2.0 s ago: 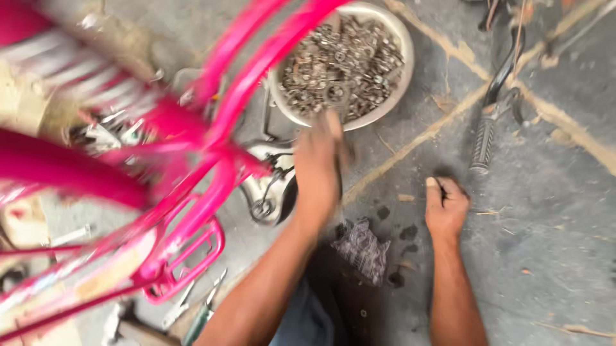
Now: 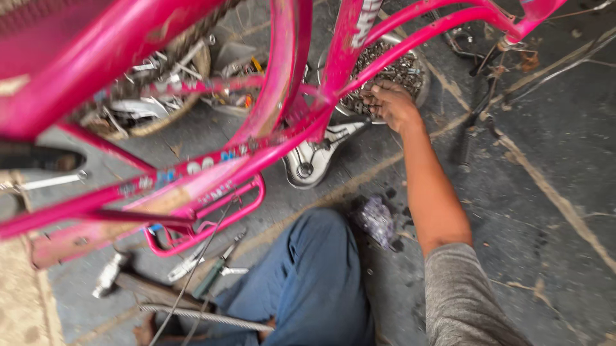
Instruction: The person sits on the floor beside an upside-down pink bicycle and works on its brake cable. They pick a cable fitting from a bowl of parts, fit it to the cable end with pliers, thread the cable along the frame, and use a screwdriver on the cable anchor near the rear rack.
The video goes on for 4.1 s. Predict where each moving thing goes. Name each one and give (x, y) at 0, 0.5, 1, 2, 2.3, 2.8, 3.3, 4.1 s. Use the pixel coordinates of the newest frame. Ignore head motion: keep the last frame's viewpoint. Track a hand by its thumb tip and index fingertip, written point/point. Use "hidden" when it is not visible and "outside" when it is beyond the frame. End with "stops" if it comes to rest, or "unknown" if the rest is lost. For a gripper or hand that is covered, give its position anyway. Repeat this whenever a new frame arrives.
U-shaped thin metal wire stay: hidden outside outside outside outside outside (84, 267) (121, 152)
small rusty metal clip: hidden (362, 146) (219, 247) (152, 262) (138, 253) (31, 297) hidden hidden
right hand: (370, 83)/(366, 82) (380, 143)/(367, 146) (222, 228)/(219, 239) (195, 296)/(186, 267) outside/(212, 335) outside/(153, 326) (138, 278)/(80, 228) (89, 221)/(46, 186)

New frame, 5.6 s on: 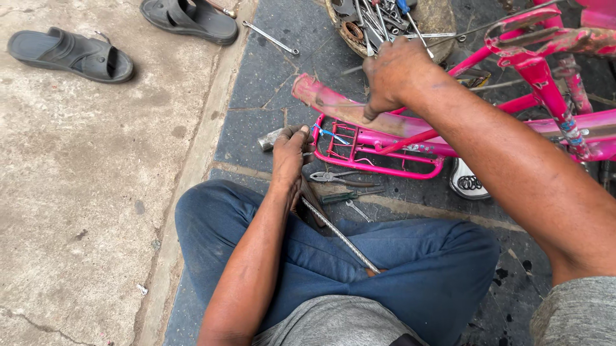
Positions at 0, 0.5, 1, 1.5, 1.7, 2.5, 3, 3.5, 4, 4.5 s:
U-shaped thin metal wire stay: (351, 75) (322, 81) (345, 92) (340, 87) (335, 85) (333, 84) (332, 83) (344, 85) (342, 81) (402, 33)
left hand: (305, 127)/(309, 128) (294, 122)/(296, 121) (307, 111)/(322, 123) (298, 95)/(329, 110) (291, 97)/(325, 111) (291, 100)/(326, 117) (289, 100)/(322, 116) (287, 100)/(319, 106) stops
right hand: (368, 122)/(377, 68) (339, 132)/(350, 67) (368, 143)/(380, 75) (366, 143)/(375, 72) (363, 141)/(371, 69) (372, 145)/(373, 71) (370, 143)/(374, 75) (362, 113)/(364, 88) (370, 134)/(363, 88) (364, 114)/(360, 90)

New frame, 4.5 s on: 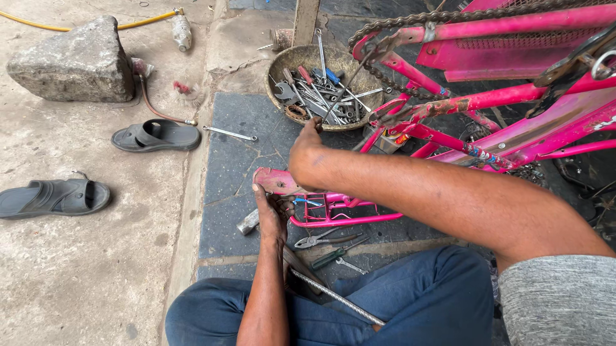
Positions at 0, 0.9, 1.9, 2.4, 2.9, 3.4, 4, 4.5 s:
U-shaped thin metal wire stay: (327, 113) (284, 152) (284, 164) (244, 174) (262, 177) (290, 190) (287, 193) (295, 221)
small rusty metal clip: hidden hidden hidden hidden (276, 203) (292, 224) (286, 223) (289, 219)
left hand: (251, 185)/(284, 184) (256, 169)/(282, 167) (250, 183)/(282, 186) (229, 188)/(251, 175) (258, 180)/(275, 174) (282, 198)/(298, 195) (275, 199)/(297, 193) (281, 206)/(297, 206)
right hand: (321, 181)/(313, 160) (325, 176)/(308, 149) (329, 188)/(307, 153) (304, 185)/(284, 148) (338, 203)/(313, 153) (310, 274)/(308, 253) (289, 228)/(289, 212) (292, 218)/(292, 217)

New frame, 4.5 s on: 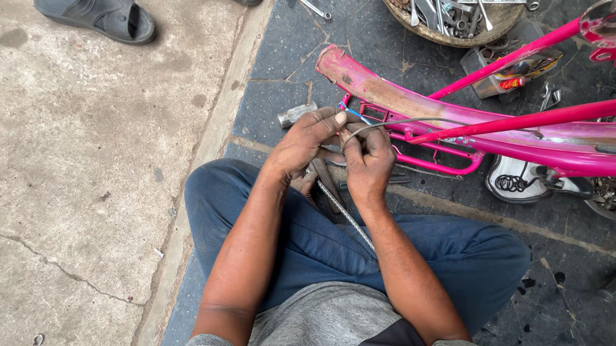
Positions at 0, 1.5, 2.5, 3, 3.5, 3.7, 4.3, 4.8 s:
U-shaped thin metal wire stay: (348, 137) (330, 136) (407, 117) (403, 109) (401, 101) (399, 100) (388, 95) (387, 96)
small rusty metal clip: (343, 133) (320, 154) (319, 133) (319, 117) (320, 106) (317, 106) hidden hidden
left hand: (341, 115)/(357, 120) (311, 151)/(316, 142) (321, 133)/(322, 135) (318, 117)/(315, 114) (317, 110)/(318, 102) (317, 110)/(317, 104) (321, 105)/(322, 101) (325, 104)/(324, 102)
right hand: (347, 133)/(347, 131) (331, 163)/(347, 144) (331, 148)/(331, 129) (323, 129)/(334, 114) (323, 118)/(329, 102) (321, 117)/(333, 103) (321, 105)/(328, 99) (323, 100)/(330, 100)

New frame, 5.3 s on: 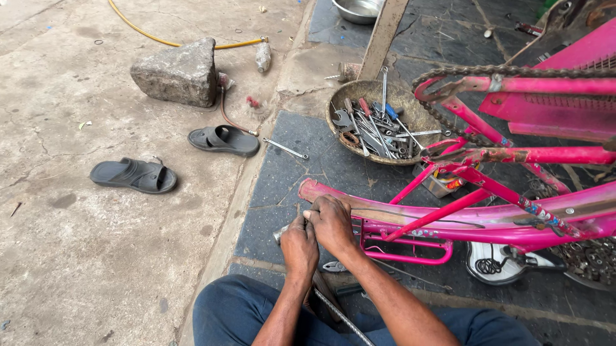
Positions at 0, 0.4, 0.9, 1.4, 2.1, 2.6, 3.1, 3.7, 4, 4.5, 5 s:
U-shaped thin metal wire stay: (358, 210) (357, 211) (327, 244) (336, 251) (326, 221) (338, 228) (329, 221) (319, 219) (317, 217) (312, 208) (293, 204)
small rusty metal clip: hidden hidden hidden hidden (319, 226) (321, 227) (324, 228) (312, 238) (314, 232) (306, 219) (310, 236)
steel pliers: (336, 267) (336, 267) (336, 267) (336, 267) (336, 267) (336, 267) (338, 283) (354, 282) (350, 280) (393, 333) (376, 309)
left hand: (309, 221)/(309, 222) (317, 231)/(313, 225) (316, 220)/(335, 226) (330, 229)/(335, 226) (327, 228)/(326, 229) (328, 231)/(335, 239) (326, 233)/(332, 227) (304, 222)/(323, 222) (299, 218)/(325, 218) (296, 219)/(309, 210) (274, 223)/(285, 203)
right hand: (307, 213)/(314, 215) (308, 212)/(317, 209) (317, 214)/(324, 219) (317, 222)/(328, 220) (345, 220)/(351, 220) (346, 284)/(343, 259) (343, 280)/(343, 273) (344, 296)/(360, 283) (348, 289)/(356, 275) (386, 335)/(384, 323) outside/(375, 332)

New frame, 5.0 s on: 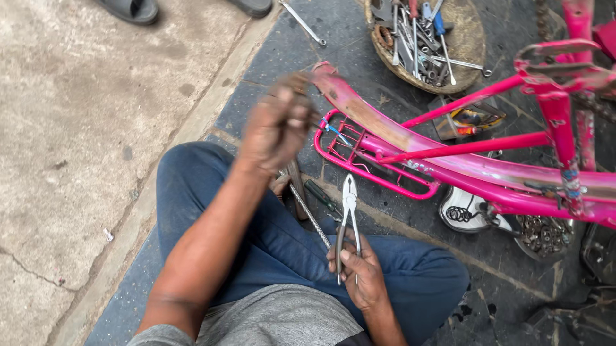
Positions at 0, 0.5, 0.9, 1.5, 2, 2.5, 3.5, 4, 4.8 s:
U-shaped thin metal wire stay: (313, 77) hidden hidden hidden (326, 228) (328, 221) (231, 192) (229, 206) (227, 206)
small rusty metal clip: (317, 123) (322, 147) (329, 177) (319, 200) (313, 214) (313, 199) (258, 215) (257, 225) (253, 228)
steel pliers: (348, 216) (361, 221) (375, 199) (360, 197) (342, 228) (341, 215) (283, 231) (305, 247) (301, 219)
left hand: (285, 91)/(301, 73) (176, 185)/(186, 156) (324, 183)/(338, 132) (333, 202)/(347, 139) (316, 231)/(302, 210) (311, 210)/(294, 187) (234, 197)/(262, 229) (244, 208)/(259, 220) (239, 209)/(257, 221)
right hand: (344, 254)/(340, 234) (353, 265)/(352, 228) (373, 230)/(377, 202) (370, 224)/(376, 204) (360, 278)/(361, 264) (369, 274)/(359, 260) (300, 266)/(301, 249) (322, 287)/(316, 255) (338, 231)/(318, 215)

